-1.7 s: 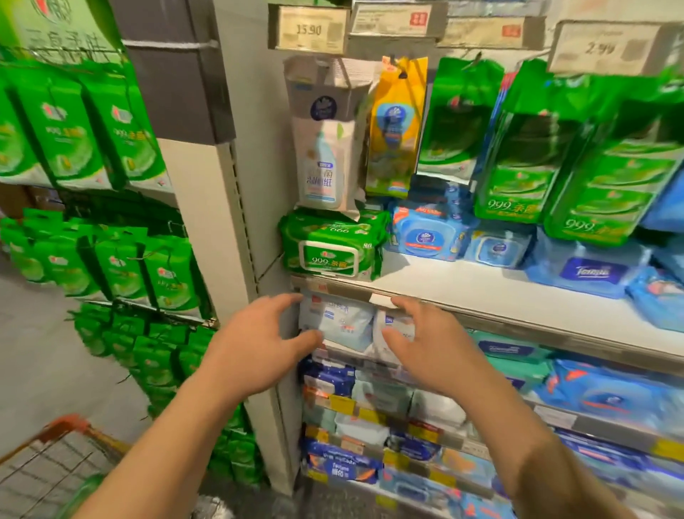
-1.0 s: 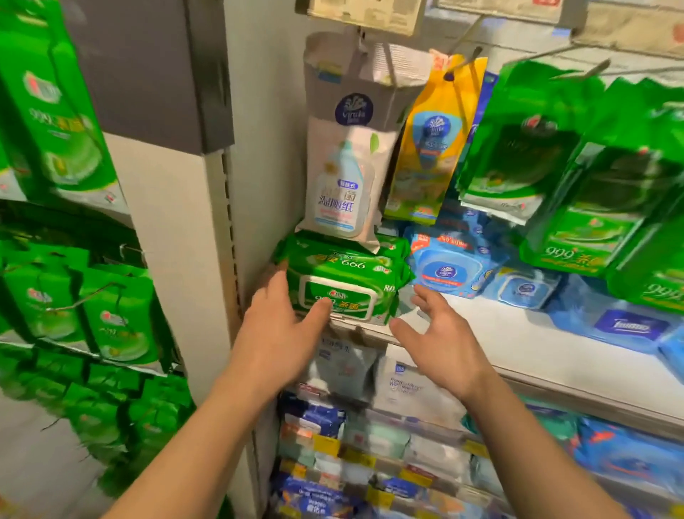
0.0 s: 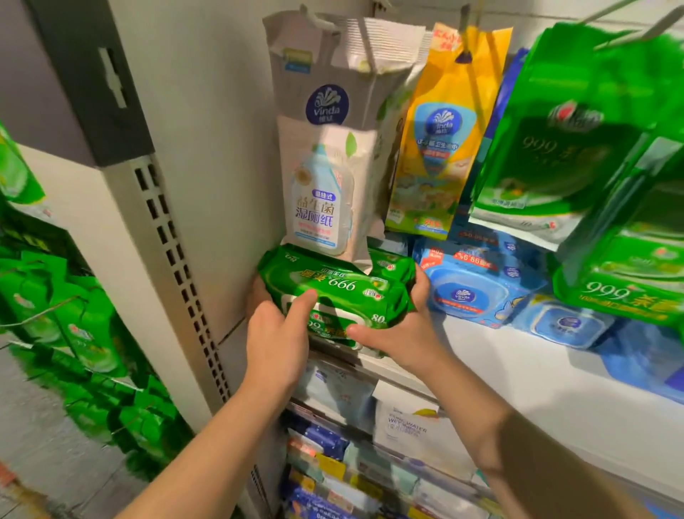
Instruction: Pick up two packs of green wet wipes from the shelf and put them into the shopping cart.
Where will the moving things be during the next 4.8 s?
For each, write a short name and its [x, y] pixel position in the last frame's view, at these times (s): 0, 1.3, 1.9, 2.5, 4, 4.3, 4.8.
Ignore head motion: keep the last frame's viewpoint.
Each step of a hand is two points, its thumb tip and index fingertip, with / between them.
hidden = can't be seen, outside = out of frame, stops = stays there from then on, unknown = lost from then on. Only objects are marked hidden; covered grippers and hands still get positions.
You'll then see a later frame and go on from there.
pair of green lidded wet wipe packs: [335, 296] [435, 339] [274, 481] hidden outside outside outside
left hand: [309, 285]/[301, 317] [402, 368]/[379, 295] outside/[171, 433] unknown
right hand: [350, 334]/[408, 264] [453, 390]/[472, 319] outside/[305, 421] unknown

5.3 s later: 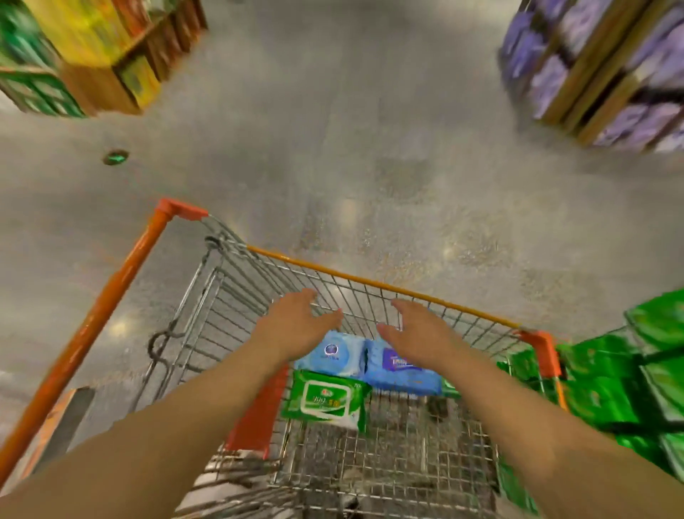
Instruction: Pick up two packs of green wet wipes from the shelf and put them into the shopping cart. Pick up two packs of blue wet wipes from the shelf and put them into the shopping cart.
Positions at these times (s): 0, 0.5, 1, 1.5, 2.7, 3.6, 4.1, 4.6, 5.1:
left hand: [340, 310]/[314, 289] [365, 243]/[344, 190] outside unknown
right hand: [379, 324]/[393, 301] [421, 250]/[461, 208] outside unknown

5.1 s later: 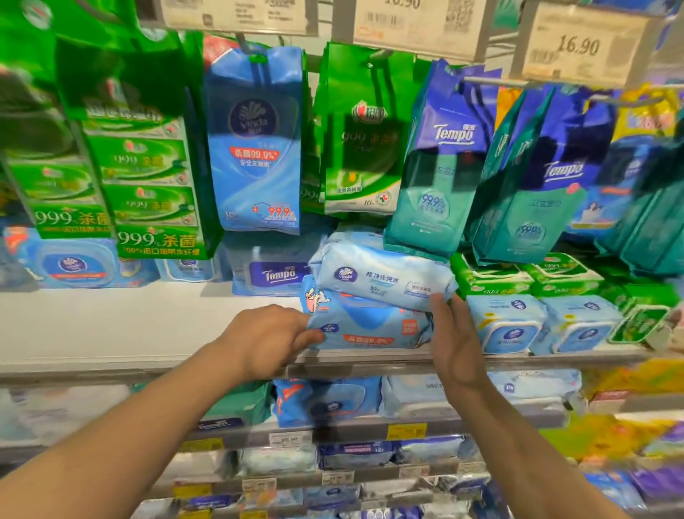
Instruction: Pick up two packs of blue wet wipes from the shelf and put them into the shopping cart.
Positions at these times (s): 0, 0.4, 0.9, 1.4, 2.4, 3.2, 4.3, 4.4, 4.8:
pair of large blue wet wipe packs: [376, 294] [377, 294] [374, 295] [369, 297] outside hidden hidden hidden outside
left hand: [324, 329]/[310, 331] [312, 257]/[317, 271] [295, 253]/[310, 271] [307, 238]/[351, 254] outside unknown
right hand: [433, 292]/[436, 281] [452, 267]/[412, 264] [453, 259]/[416, 265] [408, 250]/[373, 250] outside unknown

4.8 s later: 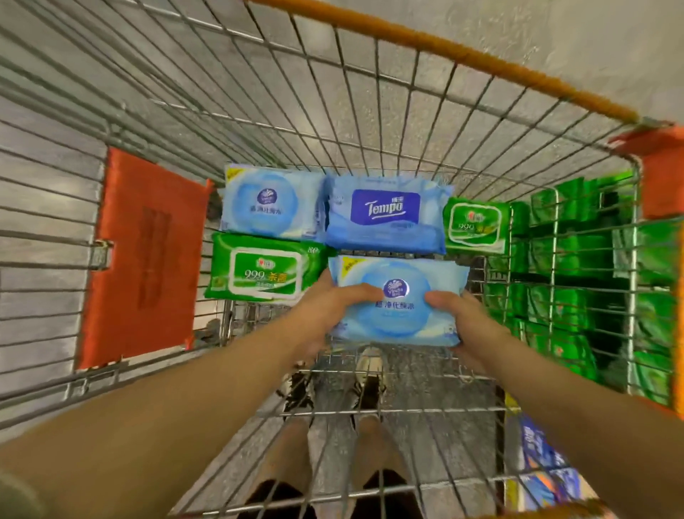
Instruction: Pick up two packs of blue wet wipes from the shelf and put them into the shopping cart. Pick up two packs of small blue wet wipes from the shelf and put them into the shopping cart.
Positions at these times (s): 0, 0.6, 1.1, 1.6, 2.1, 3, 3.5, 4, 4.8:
pair of large blue wet wipe packs: [395, 300] [382, 287] stops
left hand: [383, 298]/[374, 277] [364, 283]/[347, 282] [470, 177]/[374, 129] unknown
right hand: [420, 301]/[418, 282] [407, 290]/[421, 278] [653, 200]/[653, 140] unknown

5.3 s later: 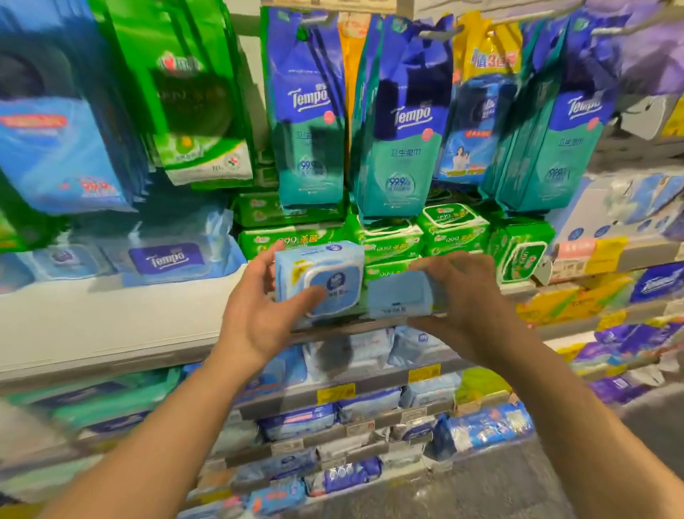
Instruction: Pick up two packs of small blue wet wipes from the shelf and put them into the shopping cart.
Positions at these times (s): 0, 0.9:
small blue wet wipe pack: [320, 280] outside
small blue wet wipe pack: [401, 294] outside
left hand: [328, 291]/[295, 247] outside
right hand: [405, 321]/[410, 266] outside

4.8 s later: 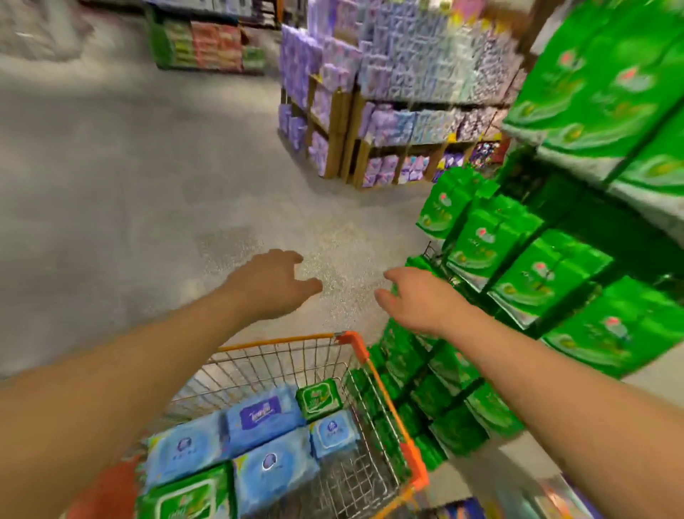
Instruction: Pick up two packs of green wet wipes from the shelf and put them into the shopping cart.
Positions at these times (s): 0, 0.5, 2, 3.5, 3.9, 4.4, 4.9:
left hand: [323, 279]/[301, 252] [560, 366]/[521, 296] outside unknown
right hand: [376, 290]/[390, 280] [621, 388]/[633, 350] unknown

